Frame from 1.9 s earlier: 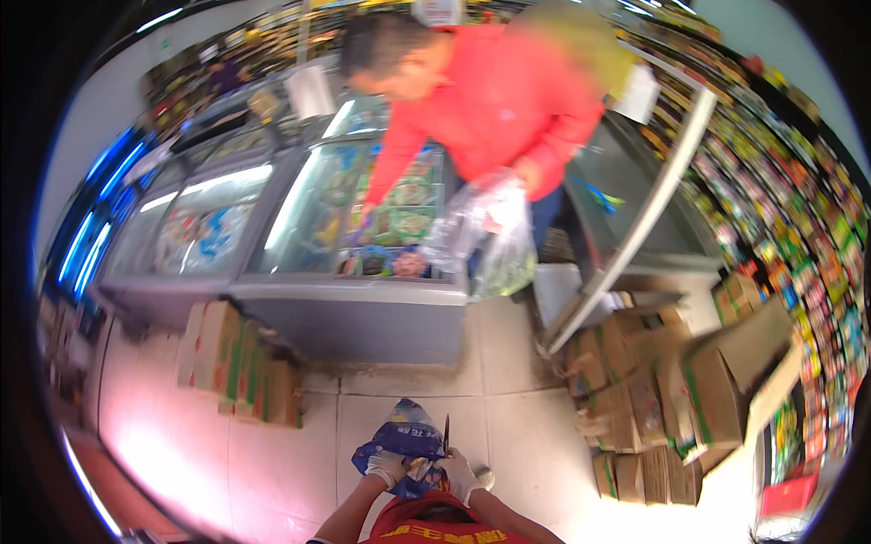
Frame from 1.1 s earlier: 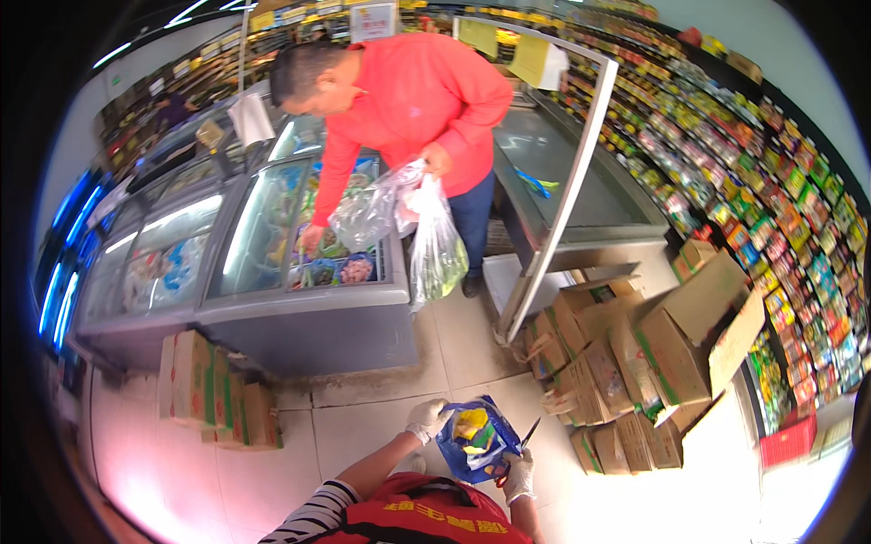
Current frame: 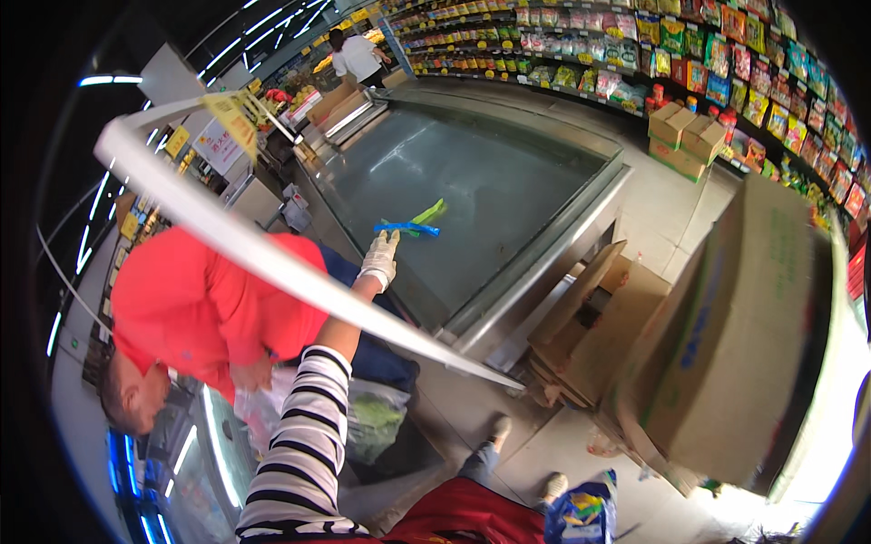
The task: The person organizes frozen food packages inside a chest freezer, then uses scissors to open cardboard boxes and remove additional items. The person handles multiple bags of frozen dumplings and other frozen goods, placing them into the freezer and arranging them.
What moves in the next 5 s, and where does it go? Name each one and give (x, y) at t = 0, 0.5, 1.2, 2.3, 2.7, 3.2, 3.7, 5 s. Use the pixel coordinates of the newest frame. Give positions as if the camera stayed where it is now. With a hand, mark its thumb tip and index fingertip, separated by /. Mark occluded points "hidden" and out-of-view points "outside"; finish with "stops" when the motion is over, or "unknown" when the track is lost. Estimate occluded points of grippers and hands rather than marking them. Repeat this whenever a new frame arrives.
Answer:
blue plastic food bag: (582, 514) (575, 506) (565, 494) (720, 539) (789, 499) (844, 420) (840, 324) (697, 216)
orange and yellow scissors: hidden hidden hidden outside hidden hidden (857, 321) hidden
blue and green plastic strips: (414, 224) (414, 224) (411, 231) (728, 470) (779, 512) hidden hidden hidden
left hand: (392, 261)/(395, 228) (385, 241)/(407, 216) (411, 241)/(413, 232) outside/(707, 540) (775, 515)/(774, 502) (843, 415)/(852, 385) (832, 317)/(829, 300) (695, 216)/(688, 229)
right hand: outside/(601, 541) outside (570, 522)/(570, 517) outside unknown

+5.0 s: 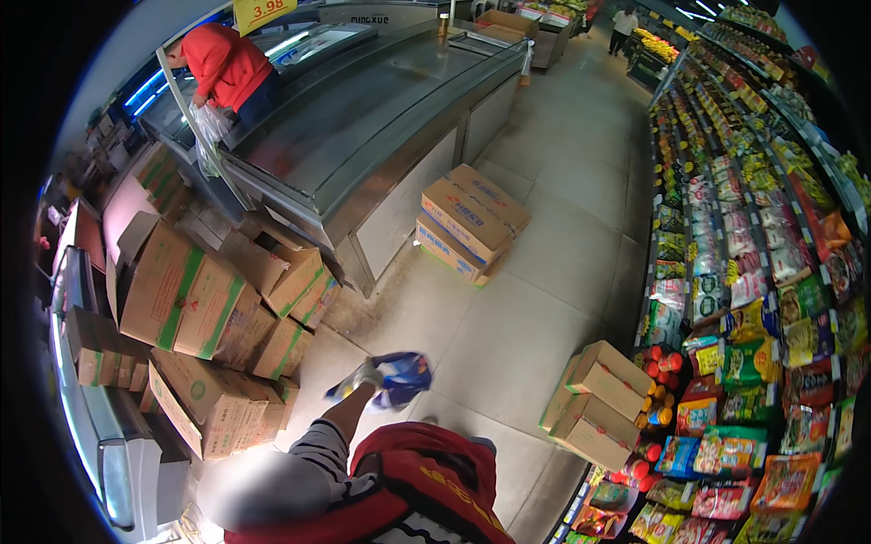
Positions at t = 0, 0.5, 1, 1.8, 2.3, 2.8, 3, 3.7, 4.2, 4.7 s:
blue plastic food bag: (392, 378) (451, 305) (453, 353) (545, 359) (590, 378) (585, 320) (568, 296) (569, 323) (564, 310) (562, 314)
orange and yellow scissors: hidden (605, 428) (624, 331) (603, 206) (561, 220) (490, 261) (495, 254) (504, 249) (495, 250) (466, 276)
left hand: (383, 369)/(372, 361) (420, 345)/(416, 339) (441, 333)/(434, 340) (576, 370)/(578, 369) (611, 376)/(606, 378) (623, 311)/(616, 315) (616, 305)/(605, 312) (599, 305)/(595, 310) stops
right hand: (499, 510)/(499, 509) (597, 433)/(596, 433) (621, 336)/(621, 336) (607, 212)/(605, 210) (567, 223)/(561, 221) (498, 260)/(485, 265) (498, 256)/(492, 260) (508, 243)/(498, 254) (498, 245)/(487, 257) (467, 275)/(462, 274)

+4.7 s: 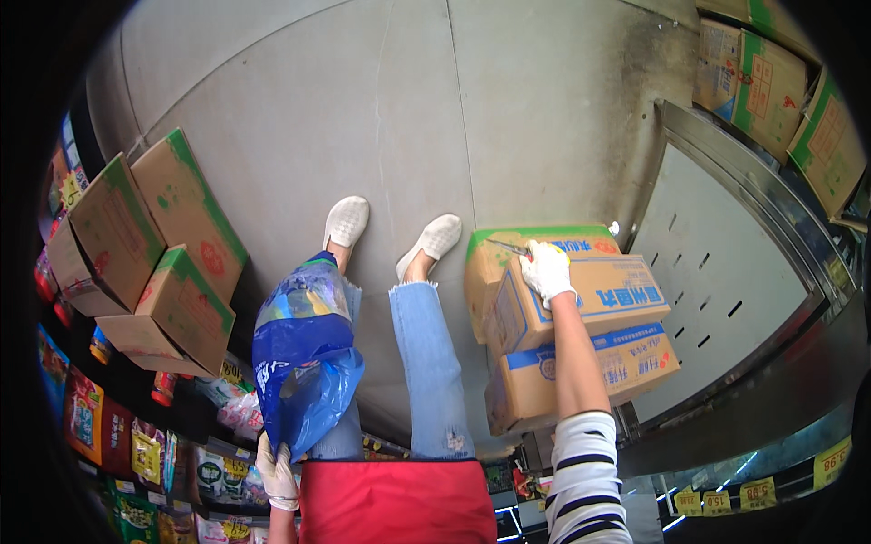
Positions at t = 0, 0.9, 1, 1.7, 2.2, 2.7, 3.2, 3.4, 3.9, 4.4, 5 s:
blue plastic food bag: (308, 354) (340, 338) (341, 335) (362, 298) (366, 282) (391, 315) (465, 251) (471, 223) (453, 190) (330, 49) outside
orange and yellow scissors: (523, 252) (521, 246) (523, 246) (474, 461) (548, 429) (634, 377) (541, 407) (529, 392) hidden hidden (640, 210)
cardboard box with red logos and blue lettering: (599, 373) (599, 373) (599, 373) (599, 373) (599, 373) (574, 363) (520, 372) (499, 362) (476, 357) (469, 290) (536, 91)
left hand: (285, 446)/(279, 427) (299, 425)/(295, 406) (298, 420)/(295, 401) (281, 381)/(290, 362) (345, 298)/(366, 298) (447, 312)/(452, 294) (439, 278)/(439, 256) (434, 261)/(435, 243) (402, 263)/(409, 251) (240, 108)/(264, 96) (245, 65)/(262, 63)
right hand: (524, 256)/(530, 249) (517, 257)/(525, 248) (518, 254)/(528, 243) (470, 461)/(475, 446) (544, 428)/(547, 422) (630, 377)/(630, 368) (539, 405)/(540, 399) (525, 391)/(524, 384) (525, 395)/(514, 382) (603, 344)/(593, 332) (642, 207)/(625, 199)

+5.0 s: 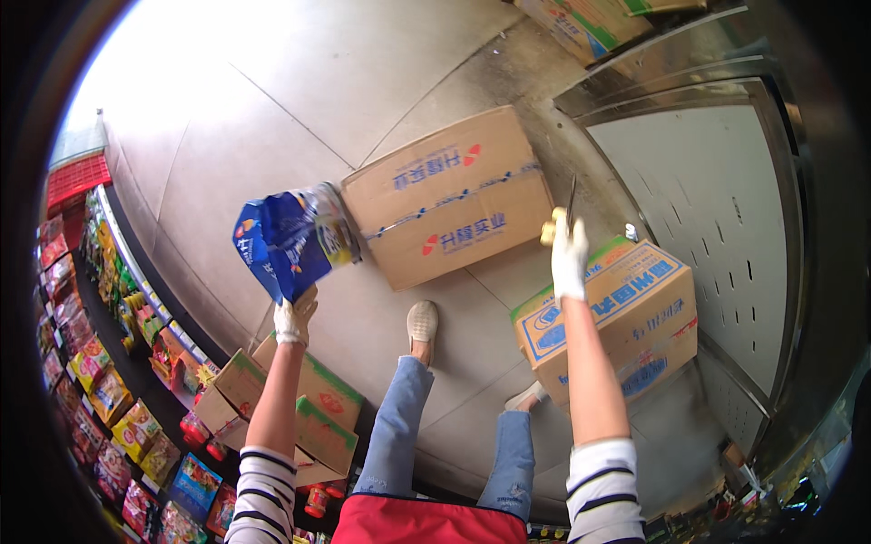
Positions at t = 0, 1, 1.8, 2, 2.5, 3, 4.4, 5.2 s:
blue plastic food bag: (293, 241) (555, 480) (633, 407) (633, 407) (633, 407) hidden hidden hidden
orange and yellow scissors: (569, 218) (610, 526) (636, 465) (602, 485) (609, 237) (583, 193) (551, 194) (567, 210)
left hand: (282, 289)/(294, 282) outside (414, 434)/(411, 428) (404, 390)/(400, 385) (480, 197)/(488, 180) (520, 167)/(534, 152) (527, 178)/(531, 171) (521, 176)/(525, 169)
right hand: (561, 216)/(554, 219) (586, 528)/(603, 516) (625, 467)/(634, 463) (601, 476)/(607, 463) (595, 249)/(610, 217) (573, 198)/(574, 198) (542, 186)/(549, 174) (547, 195)/(564, 191)

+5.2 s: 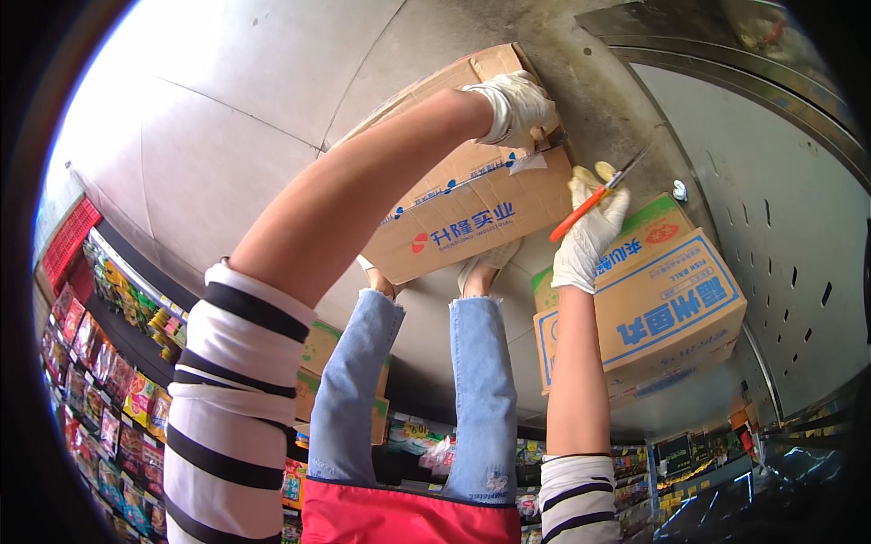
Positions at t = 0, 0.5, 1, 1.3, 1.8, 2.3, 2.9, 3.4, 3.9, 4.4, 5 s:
orange and yellow scissors: (599, 196) (554, 171) (589, 150) (575, 127) (559, 135) (538, 212) (536, 196) (503, 181) (504, 178) (332, 204) (363, 175)
cardboard box with red logos and blue lettering: (460, 184) (460, 184) (460, 184) (460, 184) (460, 184) (460, 184) (445, 179) (464, 172) (453, 169) (441, 188) (439, 183)
strip of packing tape: (528, 162) (524, 158) (519, 154) (517, 152) (302, 298) (335, 288) (398, 267) stops
left hand: (531, 145)/(537, 129) (504, 140)/(505, 120) (541, 149)/(542, 141) (510, 148)/(512, 156) (238, 336)/(245, 342) (375, 248)/(376, 198) (401, 250)/(356, 228) (398, 249)/(384, 247) (398, 246)/(401, 243) (410, 238)/(410, 238) (424, 224)/(420, 225)
right hand: (571, 174)/(595, 164) (533, 168)/(560, 156) (560, 141)/(581, 128) (546, 132)/(565, 115) (545, 142)/(564, 116) (530, 219)/(547, 187) (530, 218)/(548, 196) (511, 188)/(505, 175) (514, 180)/(508, 170) (330, 194)/(335, 187) (358, 180)/(369, 166)

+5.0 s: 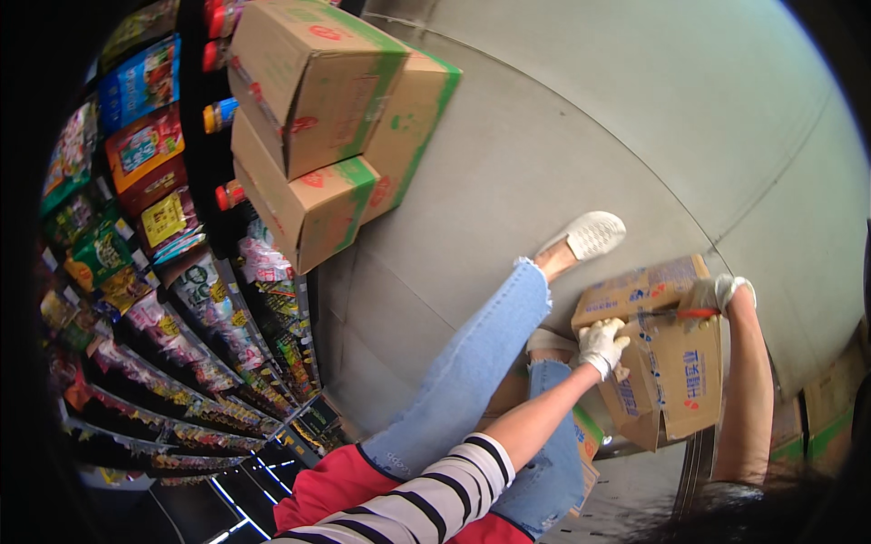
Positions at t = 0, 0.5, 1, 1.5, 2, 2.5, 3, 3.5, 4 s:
orange and yellow scissors: (685, 313) (661, 318) (642, 358) (635, 371) (624, 362) (629, 351) (616, 431) (607, 415) (609, 419)
cardboard box with red logos and blue lettering: (653, 354) (649, 358) (676, 370) (676, 383) (679, 383) (687, 384) (679, 399) (667, 408) (692, 497)
left hand: (626, 341)/(621, 329) (623, 341)/(617, 331) (611, 330)/(609, 310) (605, 321)/(600, 299) (606, 321)/(597, 297) (605, 328)/(597, 302) (522, 366)/(545, 361) (593, 354)/(608, 351) (607, 333)/(617, 313)
right hand: (686, 320)/(687, 311) (654, 318)/(650, 305) (639, 365)/(645, 354) (631, 381)/(637, 370) (614, 367)/(628, 361) (633, 357)/(633, 358) (607, 431)/(613, 426) (601, 413)/(614, 412) (610, 409)/(617, 408)

